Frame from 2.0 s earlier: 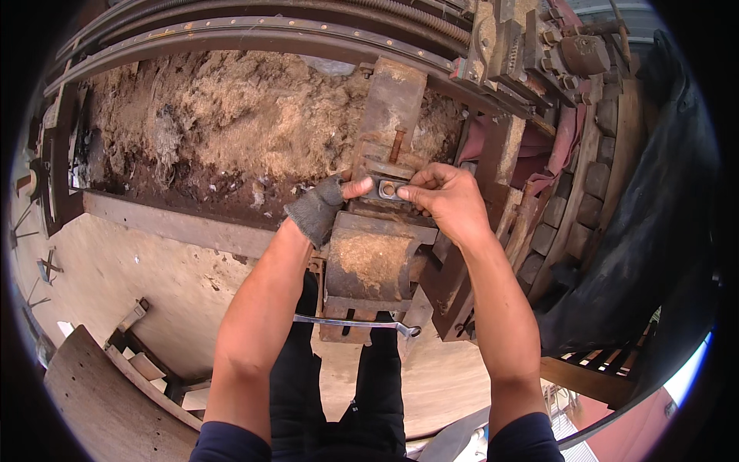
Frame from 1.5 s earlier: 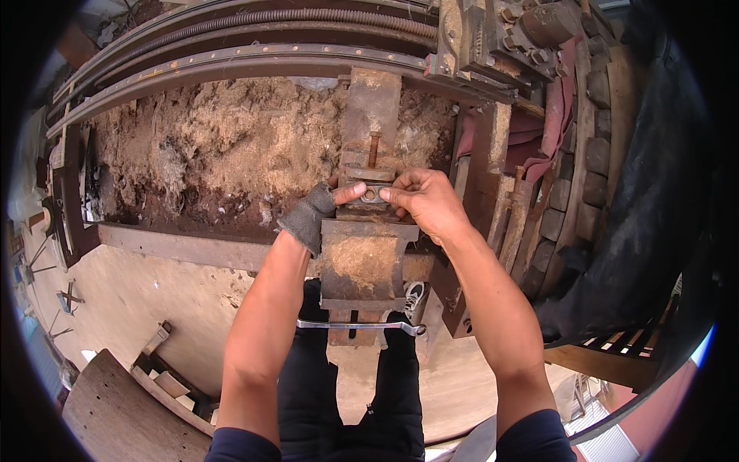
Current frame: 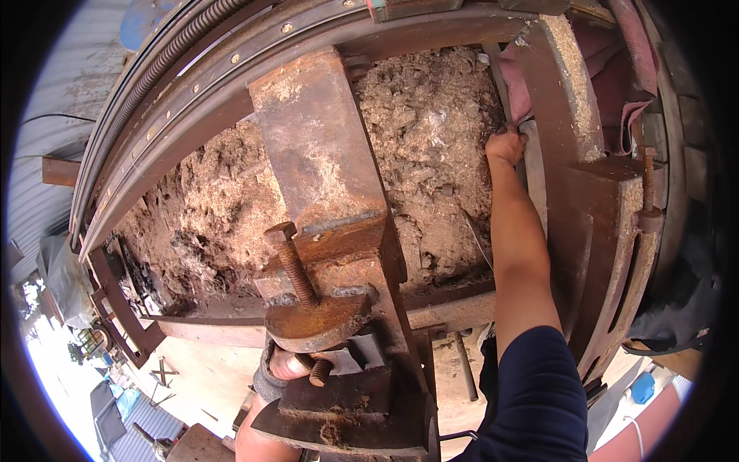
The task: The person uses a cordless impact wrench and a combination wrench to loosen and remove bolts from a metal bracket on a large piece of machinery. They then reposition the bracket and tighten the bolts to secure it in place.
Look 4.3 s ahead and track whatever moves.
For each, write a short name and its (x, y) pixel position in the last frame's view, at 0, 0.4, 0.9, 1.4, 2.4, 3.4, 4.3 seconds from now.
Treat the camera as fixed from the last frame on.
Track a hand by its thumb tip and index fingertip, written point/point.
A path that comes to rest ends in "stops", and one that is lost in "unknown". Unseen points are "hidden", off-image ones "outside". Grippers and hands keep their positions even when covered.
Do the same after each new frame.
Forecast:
rusty hex nut: hidden hidden (367, 360) (331, 362) (349, 348) (348, 349) hidden
left hand: (331, 361)/(333, 330) (323, 345)/(352, 279) (333, 300)/(380, 261) (347, 292)/(386, 258) (303, 326)/(361, 268) (339, 294)/(386, 250) (346, 295)/(384, 249)
right hand: (496, 135)/(510, 124) (487, 153)/(495, 151) (398, 375)/(369, 351) (371, 382)/(327, 368) (367, 361)/(353, 347) (382, 365)/(334, 348) (357, 350)/(380, 347)

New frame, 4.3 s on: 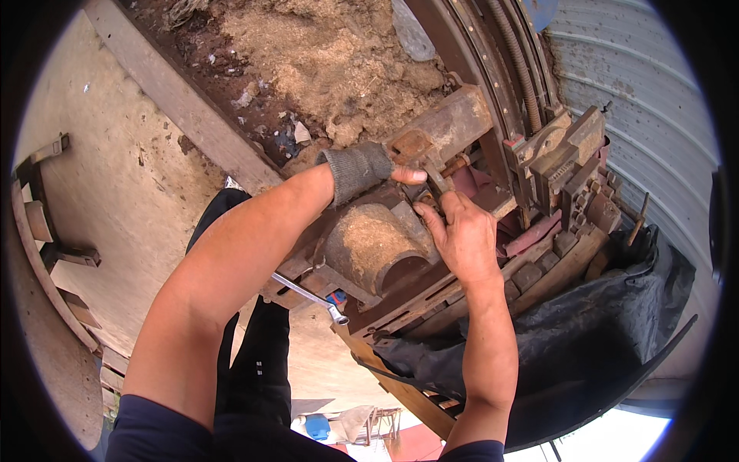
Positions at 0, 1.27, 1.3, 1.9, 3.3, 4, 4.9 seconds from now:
right hand: (425, 205)/(447, 213) (434, 209)/(440, 200) (435, 212)/(439, 199) (432, 215)/(439, 198) (430, 211)/(449, 217) (460, 224)/(446, 202) (441, 221)/(438, 201)

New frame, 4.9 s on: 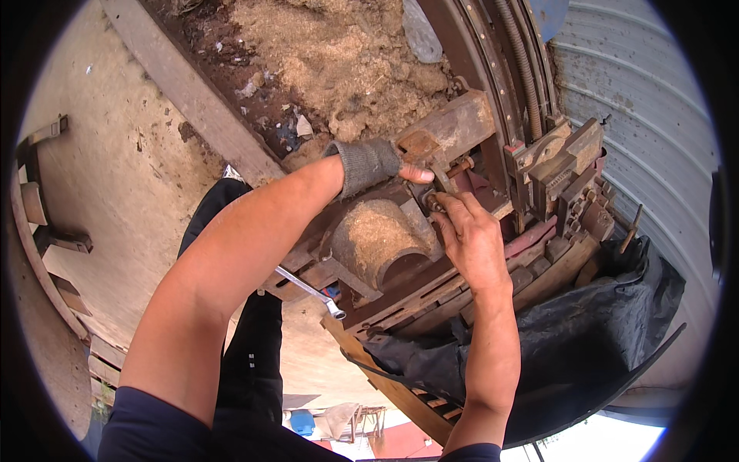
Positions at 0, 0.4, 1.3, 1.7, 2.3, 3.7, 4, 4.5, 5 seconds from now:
rusty bolt: hidden hidden hidden hidden hidden hidden (336, 340) (290, 333) (253, 316)
left hand: (436, 181)/(420, 174) (436, 179)/(426, 171) (432, 180)/(421, 172) (432, 181)/(421, 175) (431, 180)/(425, 169) (318, 110)/(314, 99) (332, 342)/(332, 335) (292, 332)/(290, 328) (259, 317)/(256, 313)
right hand: (443, 220)/(441, 201) (439, 212)/(447, 206) (438, 208)/(448, 207) (438, 213)/(448, 208) (440, 210)/(447, 205) (404, 338)/(416, 333) (370, 339)/(394, 338) (320, 342)/(329, 341) (399, 205)/(399, 200)

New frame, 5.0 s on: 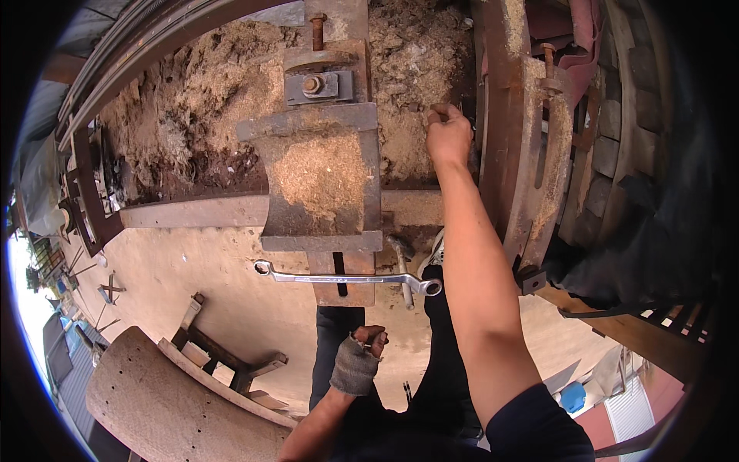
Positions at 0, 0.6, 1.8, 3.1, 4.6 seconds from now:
rusty bolt: (376, 337) hidden (314, 329) hidden hidden
left hand: (383, 335)/(381, 333) (313, 318)/(312, 312) (313, 348)/(334, 312) (308, 206)/(317, 193) (288, 212)/(312, 193)
right hand: (434, 117)/(434, 113) (416, 113)/(415, 112) (333, 349)/(333, 327) (331, 334)/(331, 323) (341, 250)/(354, 246)

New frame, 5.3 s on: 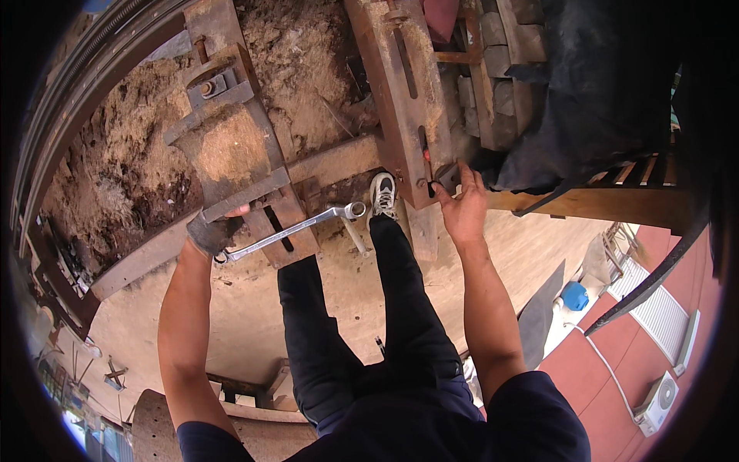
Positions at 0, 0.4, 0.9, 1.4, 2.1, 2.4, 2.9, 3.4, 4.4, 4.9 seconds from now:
dark square plate with a hole: (449, 177) (393, 210) (269, 216) (261, 210) (259, 211) (259, 212) (260, 210) (260, 212) (273, 201) (282, 198)
left hand: (245, 207)/(242, 179) (247, 208)/(248, 199) (255, 206)/(257, 193) (247, 205)/(251, 185) (247, 209)/(255, 189) (247, 207)/(253, 188) (258, 205)/(265, 182) (264, 203)/(272, 176) (261, 209)/(276, 188) (263, 206)/(275, 189)
right hand: (437, 187)/(461, 161) (378, 219)/(402, 190) (262, 219)/(288, 190) (253, 215)/(282, 183) (254, 220)/(287, 196) (259, 219)/(287, 192) (265, 220)/(292, 189) (283, 199)/(292, 191) (301, 204)/(293, 174) (303, 210)/(311, 174)

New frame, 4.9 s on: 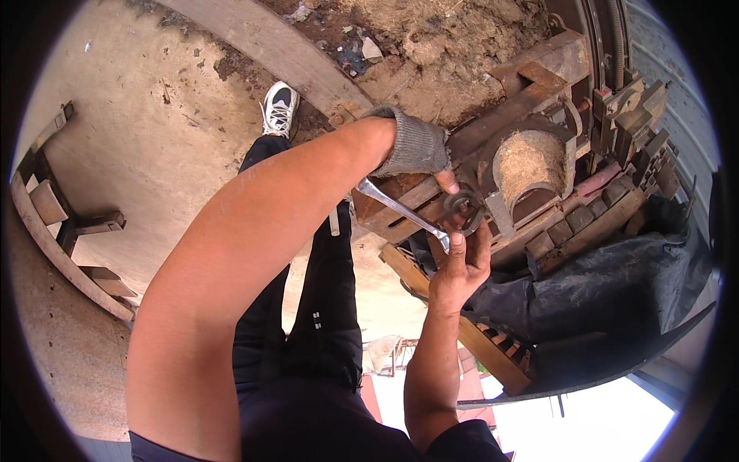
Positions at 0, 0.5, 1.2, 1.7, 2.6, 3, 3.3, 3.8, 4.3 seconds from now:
rusty bolt: (461, 207) (445, 191) (425, 172) (420, 166) hidden hidden hidden hidden hidden
round grey washer: (458, 204) (457, 198) (428, 175) (430, 175) (444, 191) (444, 191) (434, 191) hidden hidden
dark square plate with a hole: (473, 221) (466, 243) (468, 274) (489, 256) hidden hidden hidden (488, 258) (488, 258)
left hand: (452, 198)/(427, 166) (455, 203)/(442, 174) (429, 171)/(431, 145) (431, 160)/(428, 141) (458, 178)/(459, 157) stops
right hand: (456, 233)/(473, 214) (472, 266)/(462, 221) (451, 276)/(461, 266) (466, 260)/(480, 257) (447, 207)/(464, 199) (449, 208)/(461, 198) (447, 214)/(462, 201) (439, 201)/(455, 197) (448, 202)/(453, 208)

